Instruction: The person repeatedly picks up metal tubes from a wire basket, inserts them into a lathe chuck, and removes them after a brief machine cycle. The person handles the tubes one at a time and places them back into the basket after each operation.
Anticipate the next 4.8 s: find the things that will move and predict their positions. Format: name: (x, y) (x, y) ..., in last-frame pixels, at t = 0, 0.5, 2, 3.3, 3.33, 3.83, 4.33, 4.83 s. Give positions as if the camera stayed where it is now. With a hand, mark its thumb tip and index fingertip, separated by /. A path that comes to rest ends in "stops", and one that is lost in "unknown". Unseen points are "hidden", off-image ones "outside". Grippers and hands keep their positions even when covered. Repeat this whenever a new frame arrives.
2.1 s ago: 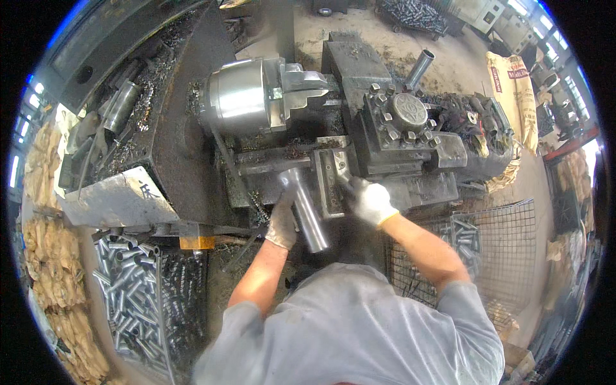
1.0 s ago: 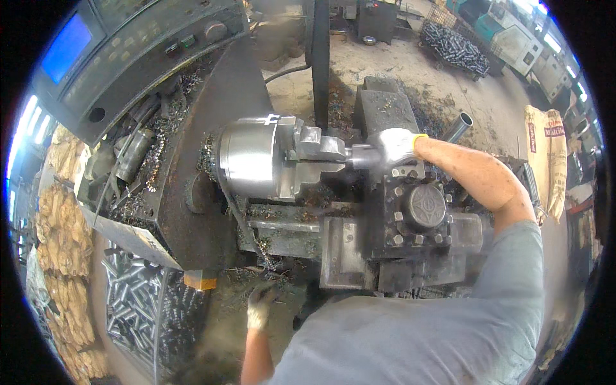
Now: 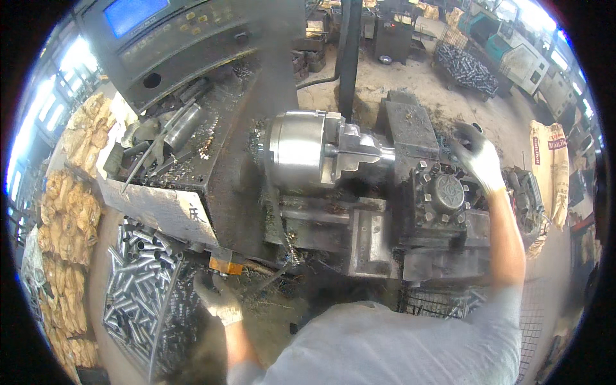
flared steel tube: hidden hidden hidden (145, 317) (145, 317) (160, 354) outside hidden
flared steel tube: hidden hidden hidden (136, 233) (135, 237) (141, 303) outside hidden
left hand: (214, 273)/(203, 270) (249, 70)/(233, 36) outside (150, 322)/(150, 320) (146, 316)/(147, 314) (157, 350)/(164, 352) outside outside
right hand: (452, 148)/(455, 129) (412, 274)/(412, 256) outside (130, 255)/(135, 253) (128, 258)/(133, 257) (134, 253)/(135, 248) outside unknown

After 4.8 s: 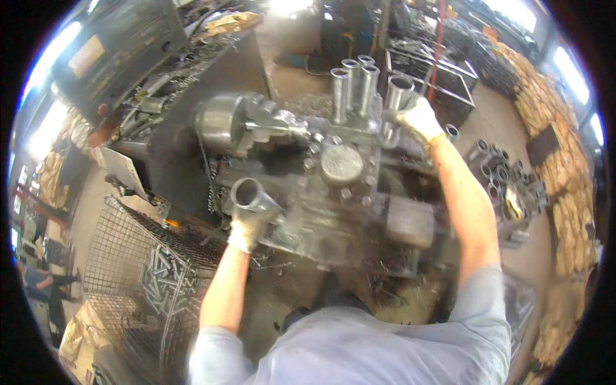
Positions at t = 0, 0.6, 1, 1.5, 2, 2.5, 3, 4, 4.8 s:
flared steel tube: (254, 204) (284, 199) (284, 199) (284, 199) (284, 199) (284, 199) (284, 199) (240, 207) (309, 137)
flared steel tube: (396, 109) (450, 146) stops
flared steel tube: (302, 129) (302, 129) (302, 129) (301, 131) (288, 133) (269, 229) (339, 240) (328, 240) (328, 240)
steel split sleeve half: hidden hidden hidden hidden hidden (266, 244) (259, 223) (237, 209) hidden
steel split sleeve half: hidden hidden hidden hidden hidden hidden (277, 225) (265, 204) hidden
left hand: (276, 212)/(265, 198) (248, 141)/(235, 118) (241, 120)/(232, 98) (243, 117)/(235, 97) (261, 165)/(251, 137) (254, 217)/(274, 219) (237, 196)/(272, 202) (224, 187)/(251, 185) (195, 242)/(198, 245)
right hand: (386, 117)/(392, 105) (331, 135)/(331, 130) (321, 111)/(326, 113) (321, 144)/(332, 141) (320, 166)/(319, 121) (283, 263)/(290, 255) (331, 257)/(341, 245) (256, 225)/(275, 220) (318, 155)/(324, 143)

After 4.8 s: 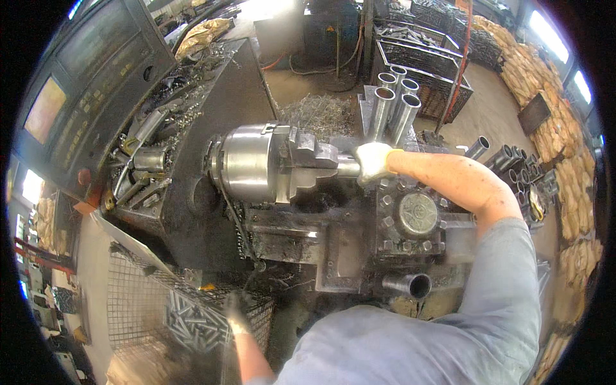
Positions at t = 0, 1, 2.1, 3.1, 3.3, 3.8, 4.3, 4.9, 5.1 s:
flared steel tube: (407, 285) (407, 285) (320, 352) outside stops
left hand: (234, 292)/(234, 291) (126, 178)/(108, 160) (303, 383)/(294, 376) outside outside outside unknown
right hand: (362, 185)/(363, 169) (479, 245)/(483, 234) (326, 343)/(326, 331) outside unknown

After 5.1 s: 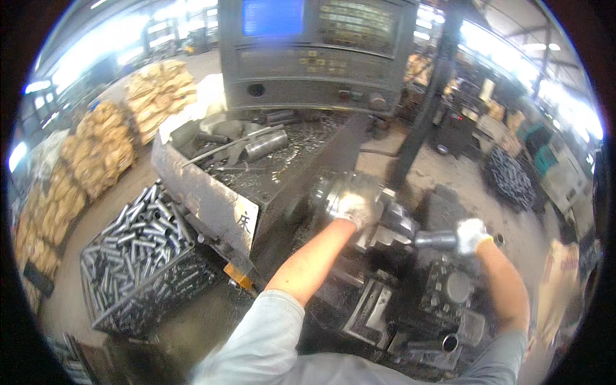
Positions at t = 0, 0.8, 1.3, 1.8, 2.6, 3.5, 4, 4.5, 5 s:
flared steel tube: (438, 240) (382, 322) hidden hidden hidden hidden hidden hidden hidden
flared steel tube: (433, 345) (433, 345) (433, 345) (341, 317) (433, 234) (419, 238) (419, 238) (419, 238) hidden
steel split sleeve half: hidden (363, 324) (349, 330) (334, 305) (423, 235) hidden hidden hidden hidden
steel split sleeve half: hidden hidden (379, 319) (370, 304) (425, 229) hidden hidden hidden hidden
left hand: (379, 203)/(374, 177) (370, 311)/(375, 310) (352, 307)/(365, 320) (346, 295)/(352, 303) (305, 303)/(307, 296) (223, 279)/(227, 279) (345, 130)/(342, 92) (336, 329)/(333, 320) unknown
right hand: (461, 249)/(463, 234) (363, 356)/(372, 340) (436, 382)/(459, 371) (369, 326)/(384, 311) (449, 240)/(449, 233) (433, 229)/(439, 213) (396, 342)/(398, 331) (351, 357)/(350, 344) outside

